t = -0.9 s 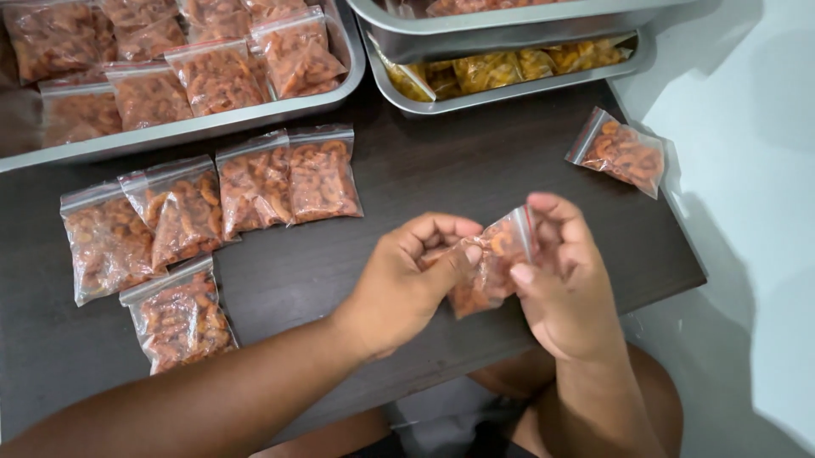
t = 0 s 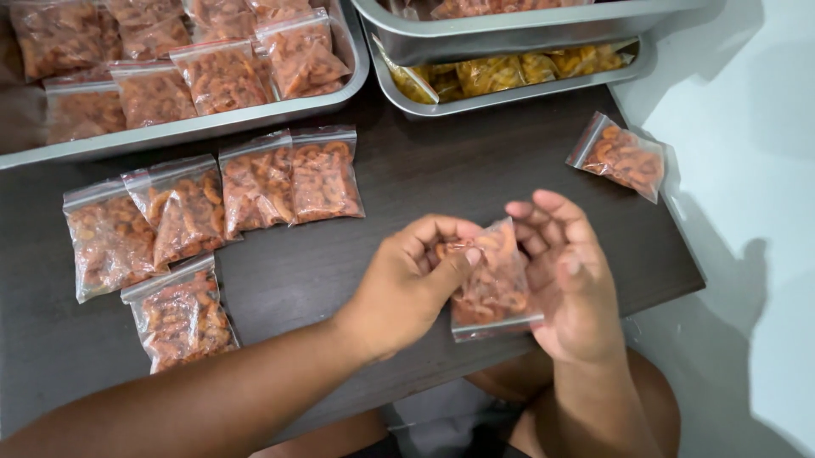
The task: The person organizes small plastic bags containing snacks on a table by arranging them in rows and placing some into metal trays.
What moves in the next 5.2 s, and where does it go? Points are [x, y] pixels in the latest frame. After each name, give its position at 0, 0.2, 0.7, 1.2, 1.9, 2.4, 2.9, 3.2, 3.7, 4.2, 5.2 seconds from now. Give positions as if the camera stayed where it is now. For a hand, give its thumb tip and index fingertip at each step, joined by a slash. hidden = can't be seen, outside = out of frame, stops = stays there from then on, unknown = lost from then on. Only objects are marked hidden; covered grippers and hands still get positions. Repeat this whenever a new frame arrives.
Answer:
small zip bag of orange snacks: [490, 282] [488, 293] [487, 252] [496, 245] [493, 237] [500, 249] [491, 267] [500, 274] [496, 257] [496, 259] [488, 270]
left hand: [476, 253]/[480, 237] [481, 256]/[466, 204] [497, 284]/[477, 215] [485, 258]/[478, 228] [480, 251]/[470, 217] [477, 253]/[476, 234] [481, 258]/[464, 210] [490, 269]/[488, 248] [480, 255]/[474, 216] [479, 258]/[477, 230] [483, 269]/[481, 230]
right hand: [560, 262]/[538, 201] [501, 257]/[502, 234] [518, 246]/[527, 214] [543, 247]/[557, 217] [517, 254]/[539, 248] [527, 264]/[535, 204] [500, 266]/[501, 241] [521, 254]/[527, 224] [521, 252]/[531, 209] [507, 265]/[511, 235] [510, 260]/[515, 219]

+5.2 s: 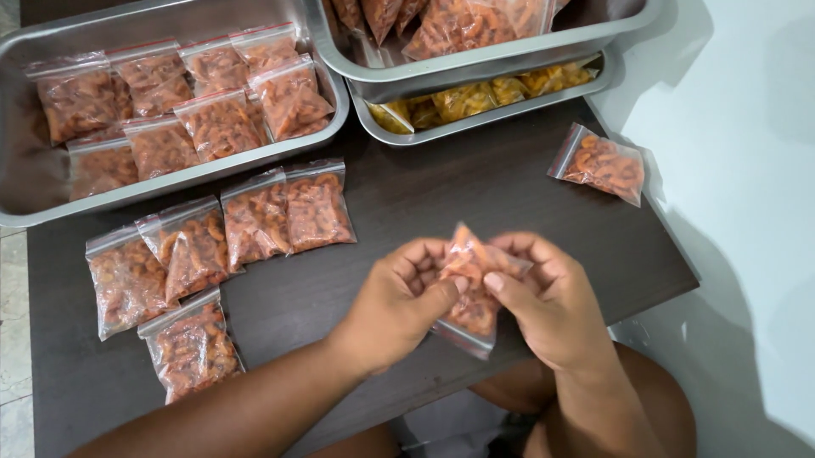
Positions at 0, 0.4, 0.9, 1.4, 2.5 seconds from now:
small zip bag of orange snacks: [472, 288] [474, 282] [469, 260] [475, 273] [443, 244]
left hand: [467, 287]/[463, 250] [471, 294]/[464, 246] [466, 278]/[468, 245] [459, 275]/[456, 250] [459, 288]/[427, 238]
right hand: [491, 277]/[496, 236] [509, 262]/[515, 222] [506, 270]/[518, 204] [510, 284]/[504, 227] [506, 259]/[525, 226]

